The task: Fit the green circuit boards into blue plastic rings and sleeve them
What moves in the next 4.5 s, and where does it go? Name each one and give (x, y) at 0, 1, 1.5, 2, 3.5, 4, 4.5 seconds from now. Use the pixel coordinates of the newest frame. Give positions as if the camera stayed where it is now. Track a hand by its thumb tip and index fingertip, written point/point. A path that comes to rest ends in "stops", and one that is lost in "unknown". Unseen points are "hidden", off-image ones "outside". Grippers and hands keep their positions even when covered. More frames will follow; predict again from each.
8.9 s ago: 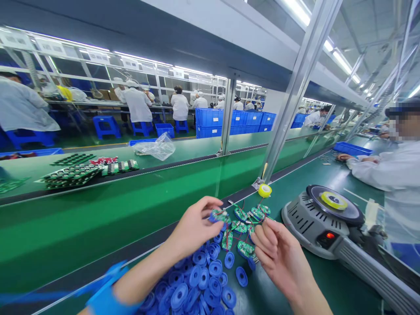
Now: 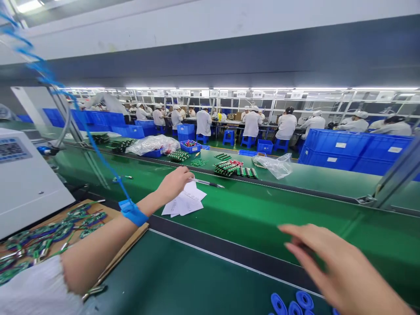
stack of white paper slips: (184, 200) (202, 196) (215, 203) (227, 204) outside outside outside
black and clear pen: (209, 184) (218, 201) (225, 205) (239, 207) hidden hidden (235, 283)
left hand: (192, 181)/(192, 179) (200, 192)/(199, 193) (213, 193)/(209, 193) (229, 190)/(227, 191) outside/(185, 302) outside/(183, 308) outside/(150, 314)

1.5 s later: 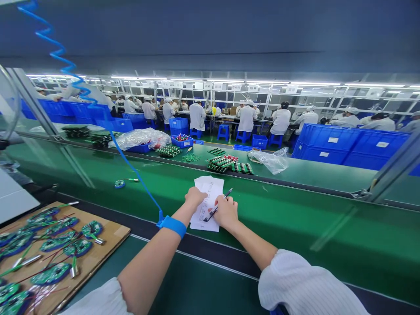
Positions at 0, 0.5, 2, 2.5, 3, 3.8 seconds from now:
stack of white paper slips: (207, 202) (221, 203) outside outside outside outside
black and clear pen: (219, 205) (233, 207) hidden hidden outside (191, 207)
green circuit board with wires: (119, 184) (119, 184) (119, 184) (119, 184) (119, 184) (164, 221)
left hand: (205, 191)/(201, 191) (223, 188)/(221, 188) outside outside outside outside
right hand: (212, 206)/(217, 203) (224, 207)/(228, 207) unknown

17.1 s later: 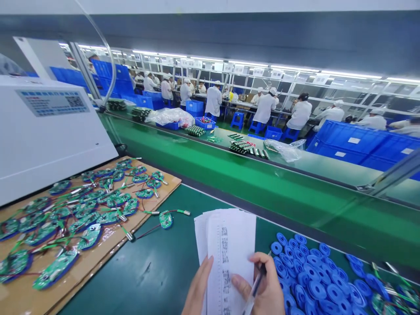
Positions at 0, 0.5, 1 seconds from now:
stack of white paper slips: (228, 258) (258, 259) (224, 262)
black and clear pen: (255, 289) (281, 263) (234, 274)
right hand: (238, 270)/(251, 262) (268, 240)/(280, 233) (236, 249)/(246, 238)

